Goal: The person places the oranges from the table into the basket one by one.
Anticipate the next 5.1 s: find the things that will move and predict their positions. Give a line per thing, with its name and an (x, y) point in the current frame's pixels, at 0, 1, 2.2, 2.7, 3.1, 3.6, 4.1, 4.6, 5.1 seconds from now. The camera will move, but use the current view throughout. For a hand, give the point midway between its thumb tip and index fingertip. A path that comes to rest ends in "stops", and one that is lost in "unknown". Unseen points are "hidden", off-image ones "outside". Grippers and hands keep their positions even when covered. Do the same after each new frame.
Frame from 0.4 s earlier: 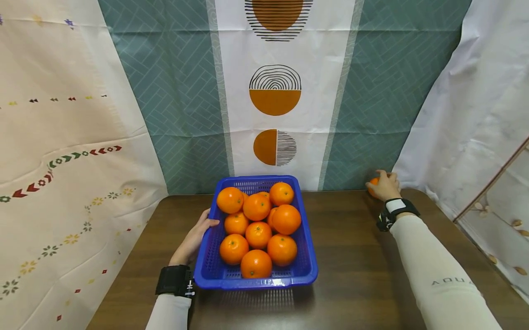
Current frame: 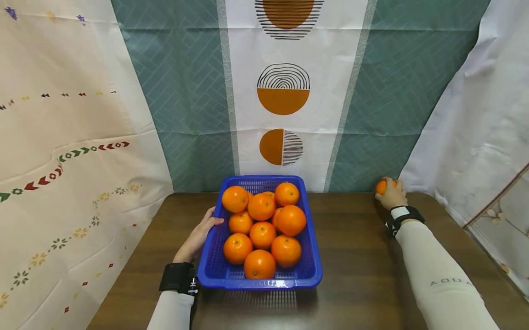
orange: (385, 188) (385, 188) (383, 183) (373, 176) (365, 171) (349, 169) (338, 169) (315, 176) (289, 187)
right hand: (379, 186) (379, 186) (379, 178) (369, 170) (360, 165) (342, 163) (329, 164) (303, 172) (276, 185)

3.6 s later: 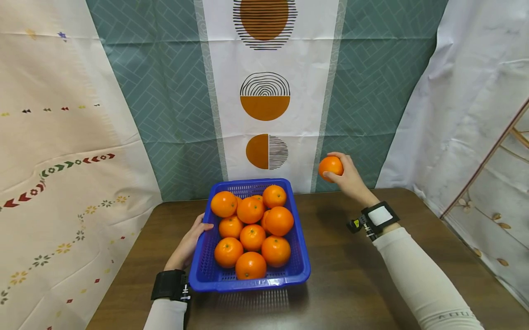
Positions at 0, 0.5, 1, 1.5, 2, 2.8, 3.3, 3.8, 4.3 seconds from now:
orange: (331, 169) (320, 169) (297, 176) (273, 188) (253, 210) (245, 238) stops
right hand: (325, 164) (312, 165) (287, 174) (262, 188) (242, 212) (234, 244) stops

